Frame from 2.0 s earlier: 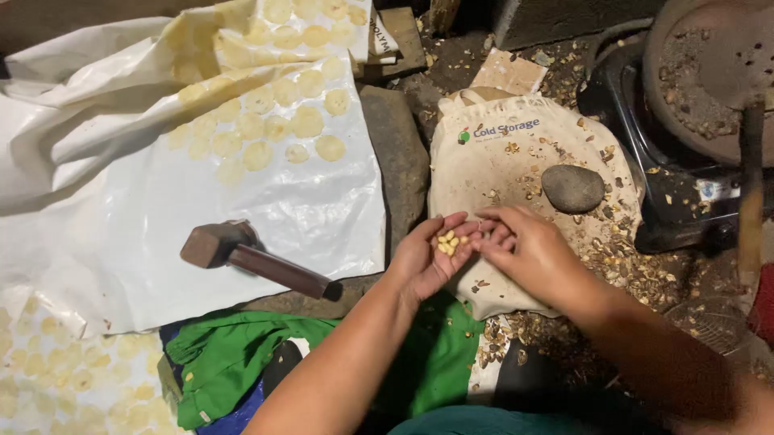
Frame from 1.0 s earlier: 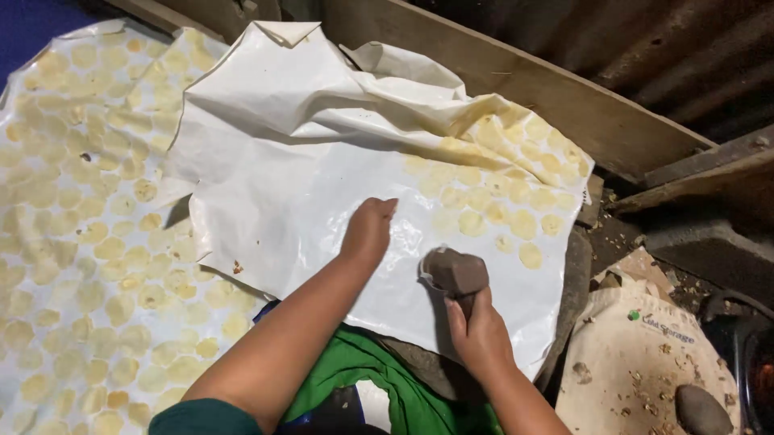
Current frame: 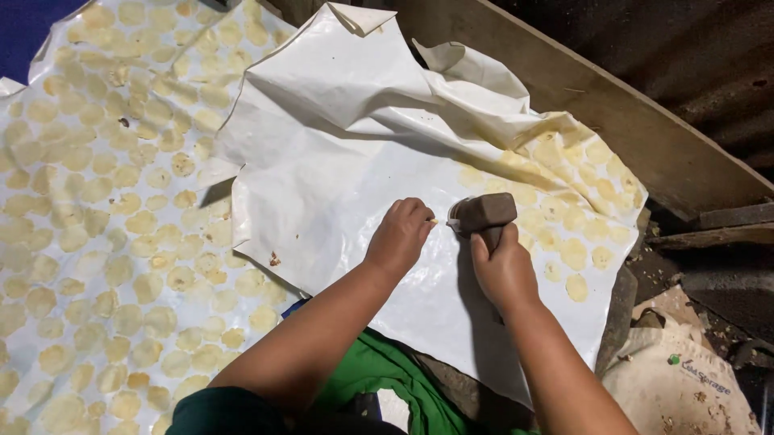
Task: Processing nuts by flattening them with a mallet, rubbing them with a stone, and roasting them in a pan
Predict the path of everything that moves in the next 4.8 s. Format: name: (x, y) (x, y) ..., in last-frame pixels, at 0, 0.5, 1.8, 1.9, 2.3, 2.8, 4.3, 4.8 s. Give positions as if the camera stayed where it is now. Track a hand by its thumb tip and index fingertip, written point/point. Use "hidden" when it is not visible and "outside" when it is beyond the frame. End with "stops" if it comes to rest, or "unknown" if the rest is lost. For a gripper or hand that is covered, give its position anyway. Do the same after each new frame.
wooden mallet: (486, 222) (484, 226) (480, 223) (452, 232) (577, 195) (472, 226) (561, 276) (494, 256)
handful of peeled yellow nuts: (432, 221) hidden hidden hidden hidden hidden (382, 254) (382, 254)
left hand: (430, 224)/(431, 219) (430, 224)/(433, 220) (404, 239)/(408, 231) (395, 234)/(401, 228) (421, 237)/(427, 206) (398, 235)/(404, 231) (468, 257)/(472, 237) (396, 257)/(399, 249)
right hand: (477, 238)/(497, 239) (476, 243)/(503, 235) (467, 257)/(486, 258) (444, 256)/(465, 254) (542, 213)/(553, 220) (451, 245)/(480, 249) (540, 291)/(554, 301) (479, 276)/(503, 280)

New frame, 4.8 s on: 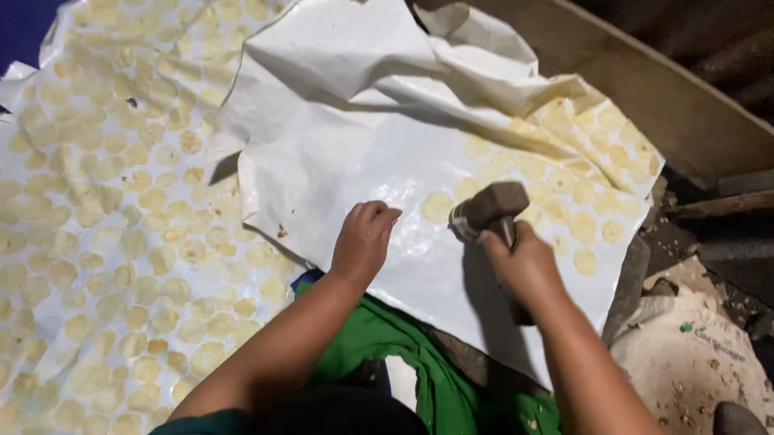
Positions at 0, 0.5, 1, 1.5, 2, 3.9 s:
wooden mallet: (498, 224) (558, 208) (492, 226) (517, 222) (482, 235) (494, 266)
left hand: (396, 222)/(399, 214) (454, 223)/(463, 208) (386, 218)/(380, 190) (428, 229)/(438, 223) (410, 214)/(417, 193) (353, 193)/(376, 182)
right hand: (480, 238)/(504, 243) (535, 221)/(548, 233) (477, 244)/(502, 246) (490, 240)/(514, 247) (470, 261)/(498, 259) outside

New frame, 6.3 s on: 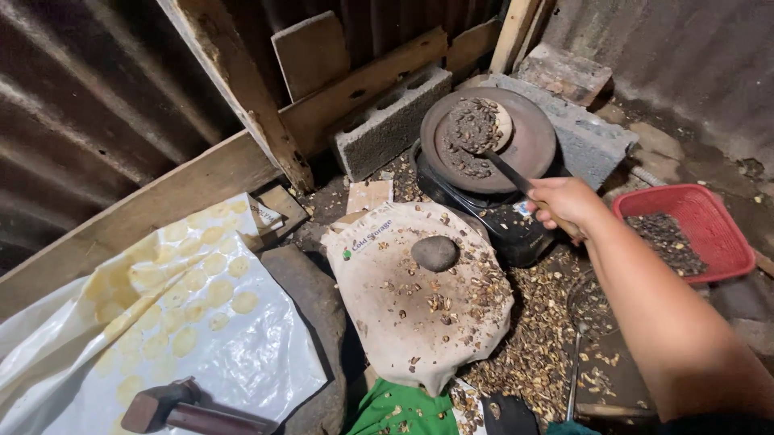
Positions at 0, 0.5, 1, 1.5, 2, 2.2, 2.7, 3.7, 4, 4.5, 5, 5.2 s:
perforated ladle with wooden handle: (508, 169) (510, 182) (510, 182) (510, 182) (512, 180) (522, 178) (527, 161) (560, 169) (547, 176) (538, 169) stops
wire mesh strainer: (580, 329) (580, 329) (607, 320) (597, 236) (429, 146) (438, 144) (480, 154) (476, 128) (478, 124) (487, 109) (492, 107) (487, 112)
batch of roasted brown nuts: (472, 127) (477, 137) (477, 137) (477, 137) (477, 137) (488, 134) (483, 130) (467, 109) (473, 105) (476, 94) stops
right hand: (532, 192)/(532, 179) (596, 319)/(596, 332) (577, 374)/(582, 369) (562, 249)/(579, 253) (533, 205)/(523, 212) (548, 204)/(538, 214) (553, 223)/(554, 204) (611, 172)/(605, 179) (600, 174)/(588, 181) (574, 182)/(563, 184) (577, 185)/(567, 184) (568, 186)/(555, 187)

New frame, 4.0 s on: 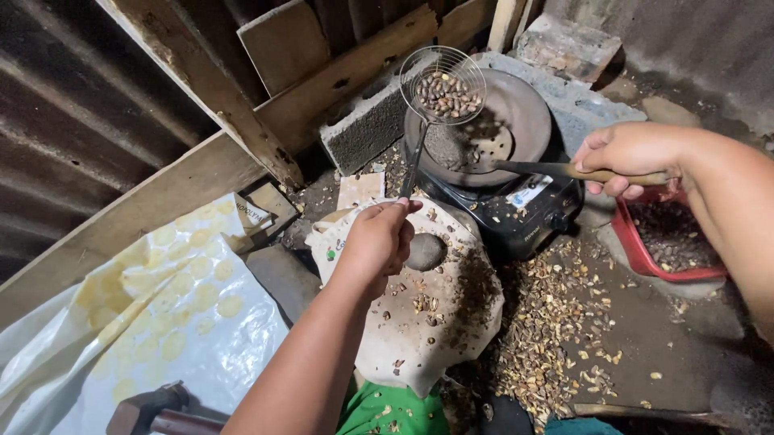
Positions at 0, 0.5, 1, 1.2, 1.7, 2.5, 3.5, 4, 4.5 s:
perforated ladle with wooden handle: (532, 168) (524, 160) (521, 162) (517, 159) (517, 156) (558, 144) (699, 239) (661, 191) (661, 191)
wire mesh strainer: (427, 123) (436, 105) (440, 104) (436, 109) (417, 113) (416, 138) (439, 166) (458, 161) (479, 148)
batch of roasted brown nuts: (446, 94) (451, 81) (448, 78) (445, 82) (428, 85) (429, 115) (455, 135) (453, 129) (458, 123)
left hand: (398, 202)/(416, 209) (396, 188)/(416, 198) (397, 188)/(417, 194) (392, 192)/(413, 198) (376, 198)/(398, 203) (395, 210)/(410, 216) (429, 245)/(442, 267) (492, 299)/(490, 314) (390, 302)/(378, 287)
right hand: (586, 165)/(575, 173) (561, 174)/(550, 175) (564, 177)/(556, 176) (554, 178)/(542, 179) (561, 191)/(557, 188) (613, 181)/(602, 175) (678, 292)/(694, 295) (513, 231)/(504, 221) (573, 213)/(562, 196)

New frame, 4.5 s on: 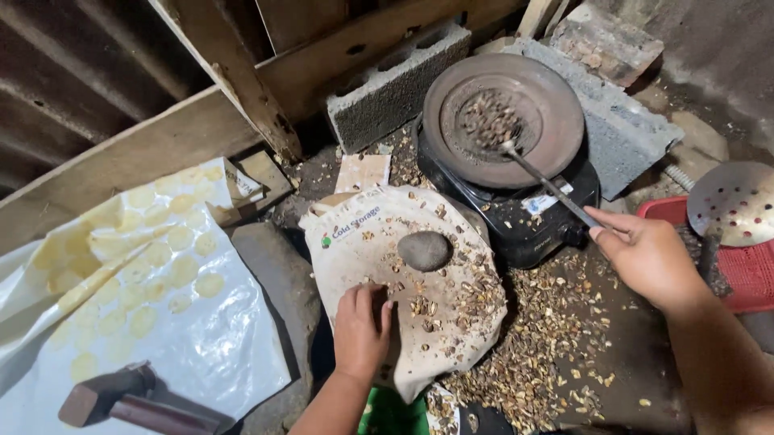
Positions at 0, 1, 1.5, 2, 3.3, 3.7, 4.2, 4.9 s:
round grey stone: (424, 250) (424, 250) (424, 250) (424, 250) (444, 260) (410, 295) (422, 295) (410, 284)
wire mesh strainer: (513, 152) (526, 132) (509, 159) (502, 162) stops
batch of roasted brown nuts: (490, 120) (504, 81) (476, 134) (466, 143) stops
left hand: (388, 307)/(377, 289) (410, 324)/(403, 305) (423, 339)/(426, 325) (384, 316)/(387, 303) (400, 301)/(397, 293) (397, 302)/(392, 285) (401, 298)/(395, 291) (387, 295)/(382, 291)
right hand: (601, 236)/(591, 215) (618, 238)/(609, 211) (539, 168)/(538, 160) (485, 149)/(488, 132) (437, 265)/(437, 246) (417, 307)/(414, 279) (418, 302)/(421, 274) (407, 297)/(408, 269)

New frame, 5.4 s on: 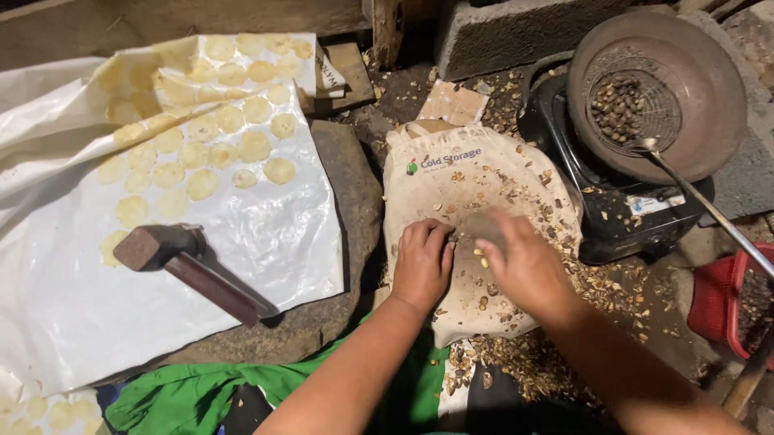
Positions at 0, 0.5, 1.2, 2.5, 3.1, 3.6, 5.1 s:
round grey stone: (483, 231) (486, 237) (473, 237) (450, 239) (467, 224) (465, 222) (451, 216)
left hand: (452, 246)/(452, 229) (461, 243)/(455, 235) (454, 242)/(450, 233) (437, 244)/(440, 223) (436, 238)/(437, 225) (436, 236)/(433, 227) (424, 240)/(422, 219)
right hand: (482, 242)/(486, 213) (481, 248)/(490, 218) (477, 247)/(476, 218) (459, 250)/(453, 220) (467, 234)/(469, 206) (463, 234)/(461, 208) (451, 240)/(453, 206)

